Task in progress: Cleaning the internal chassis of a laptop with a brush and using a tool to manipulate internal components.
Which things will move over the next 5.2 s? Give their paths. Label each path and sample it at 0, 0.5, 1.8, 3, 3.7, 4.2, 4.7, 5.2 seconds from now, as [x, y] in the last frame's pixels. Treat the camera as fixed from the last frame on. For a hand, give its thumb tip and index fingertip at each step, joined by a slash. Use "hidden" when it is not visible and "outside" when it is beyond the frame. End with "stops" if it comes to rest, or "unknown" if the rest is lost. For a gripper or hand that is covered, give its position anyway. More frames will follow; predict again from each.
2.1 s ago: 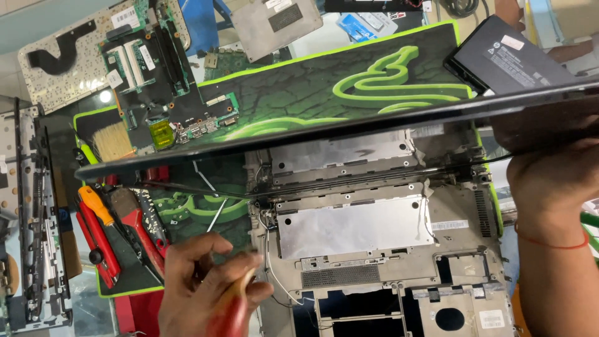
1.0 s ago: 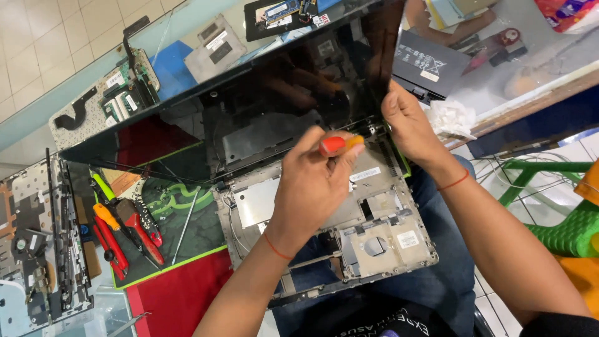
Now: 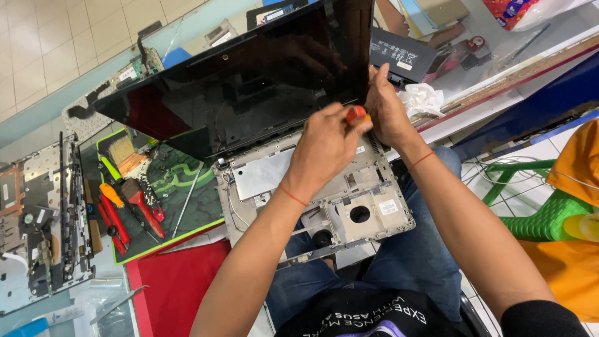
open laptop chassis with attached screen: [281, 148] [277, 154] [278, 157] [273, 151] [276, 157] [275, 156] [285, 151] [268, 175]
yellow paintbrush with red handle tip: [361, 120] [339, 109] [363, 103] [341, 110] [351, 115] [363, 125] [159, 277] [216, 280]
left hand: [370, 123]/[365, 120] [355, 117]/[337, 126] [377, 107]/[357, 118] [357, 124]/[344, 124] [367, 124]/[352, 136] [373, 136]/[357, 139] [180, 268]/[185, 268] [218, 263]/[213, 253]
right hand: [386, 63]/[346, 58] [408, 61]/[342, 61] [423, 67]/[350, 85] [409, 89]/[356, 65] [409, 99]/[357, 66] [408, 103]/[358, 73] [382, 110]/[380, 92] [361, 140]/[367, 115]

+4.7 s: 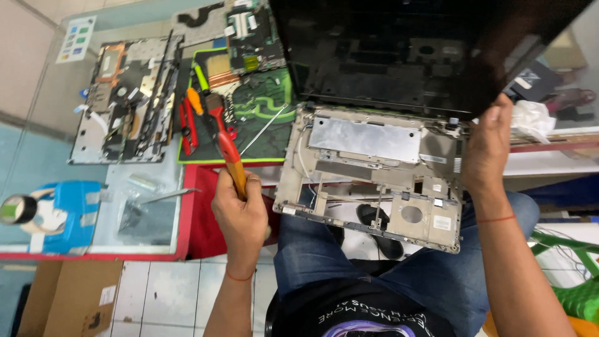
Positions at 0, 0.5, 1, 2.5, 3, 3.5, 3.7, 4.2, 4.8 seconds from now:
open laptop chassis with attached screen: [370, 120] [360, 129] [319, 149] [162, 185] [174, 181] [179, 191] [173, 193] [168, 196] [143, 219]
yellow paintbrush with red handle tip: [238, 176] [265, 209] [187, 231] [85, 322] [141, 316] [168, 320] [122, 329] [104, 336] [102, 336]
left hand: [258, 176]/[260, 179] [275, 194]/[269, 185] [203, 220]/[194, 196] [89, 311]/[92, 308] [138, 310]/[126, 305] [163, 313]/[142, 309] [140, 315]/[125, 313] [118, 323]/[113, 320] [115, 328]/[111, 326]
right hand: [493, 110]/[493, 95] [467, 128]/[483, 107] [465, 173]/[461, 173] [212, 258]/[211, 249] [219, 261]/[225, 247] [237, 265]/[233, 254] [237, 262]/[231, 252] [238, 262]/[228, 254] [207, 274]/[198, 262]

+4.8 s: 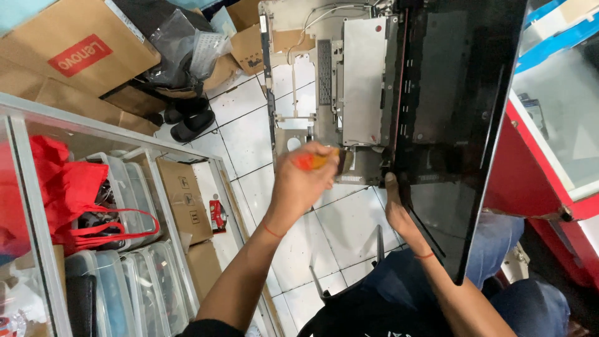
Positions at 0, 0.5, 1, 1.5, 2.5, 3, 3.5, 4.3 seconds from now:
open laptop chassis with attached screen: [384, 82] [395, 85] [404, 71] [403, 66] [405, 61] [393, 72] [377, 82] [392, 85]
yellow paintbrush with red handle tip: [320, 160] [328, 171] [347, 181] [342, 198] [344, 189] [333, 186] [348, 184] [287, 191]
left hand: [336, 163]/[332, 158] [337, 152]/[334, 155] [357, 163]/[354, 167] [332, 191]/[338, 178] [366, 197]/[364, 189] [353, 179]/[349, 182] [373, 184]/[365, 185] [309, 191]/[307, 193]
right hand: [384, 179]/[392, 164] [389, 173]/[396, 156] [402, 173]/[415, 161] [403, 172]/[405, 161] [383, 162]/[400, 152] [372, 172]/[385, 165] [373, 190]/[378, 182] [388, 184]/[393, 169]

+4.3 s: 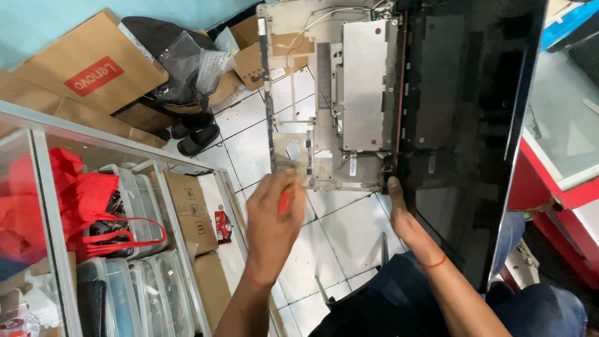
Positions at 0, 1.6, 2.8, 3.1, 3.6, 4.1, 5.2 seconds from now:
open laptop chassis with attached screen: [386, 86] [467, 51] outside outside outside outside outside
yellow paintbrush with red handle tip: [289, 187] [121, 245] outside outside outside outside outside
left hand: [310, 187]/[308, 189] [128, 214]/[160, 233] outside outside outside outside outside
right hand: [386, 180]/[391, 166] [492, 152]/[506, 144] outside outside outside outside unknown

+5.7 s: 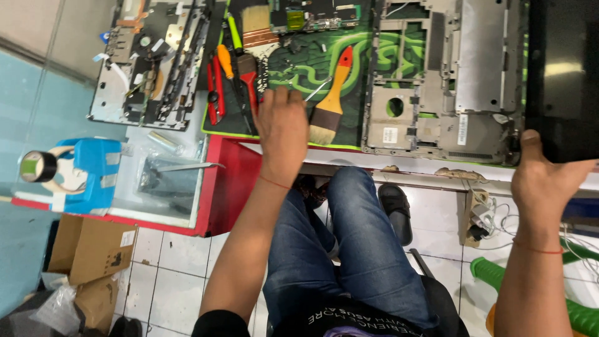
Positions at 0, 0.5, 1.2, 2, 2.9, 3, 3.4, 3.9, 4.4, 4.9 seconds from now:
open laptop chassis with attached screen: [505, 56] [517, 64] [513, 67] [510, 64] [512, 39] [507, 41] [513, 36] [511, 41] [511, 47] [517, 52]
thin metal pry tool: [314, 94] [326, 97] [378, 155] [386, 156] [382, 167] [388, 155] [387, 160] [392, 163] [391, 161] [394, 158]
left hand: [304, 103]/[300, 106] [316, 115]/[318, 107] [351, 174]/[393, 148] [368, 179]/[400, 147] [374, 189]/[397, 152] [377, 181]/[399, 147] [378, 185]/[398, 146] [383, 190]/[403, 149] stops
right hand: [533, 129]/[553, 118] [533, 132]/[543, 121] [531, 134]/[544, 124] [534, 130]/[542, 116] [532, 130]/[540, 115] [531, 131]/[537, 116] [532, 130]/[541, 116] [533, 128]/[538, 113] [529, 132]/[547, 121] [531, 129]/[545, 116]

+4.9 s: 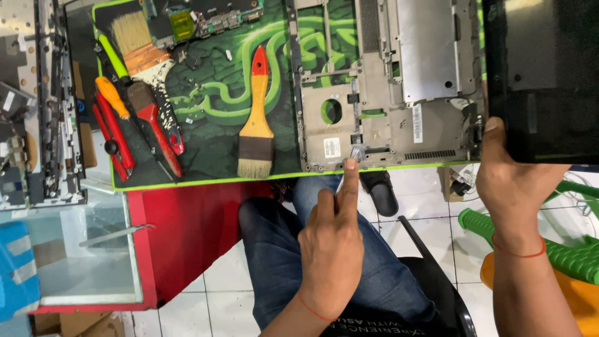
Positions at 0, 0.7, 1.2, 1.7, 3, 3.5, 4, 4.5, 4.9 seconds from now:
thin metal pry tool: [341, 183] [338, 189] [346, 180] [350, 181] [339, 187] [335, 189] [329, 187] [311, 161] [326, 159]
left hand: [339, 216]/[352, 169] [336, 216]/[348, 170] [342, 214]/[357, 167] [347, 217]/[361, 166] [333, 223]/[347, 169] [332, 221]/[344, 169] [321, 214]/[337, 165] [284, 170]/[332, 147] [286, 159]/[338, 146]
right hand: [494, 115]/[508, 97] [497, 115]/[510, 95] [495, 117]/[510, 102] [495, 116]/[501, 102] [493, 116]/[501, 112] [494, 116]/[498, 101] [494, 115]/[501, 105] [494, 118]/[496, 110] [494, 116]/[506, 105]

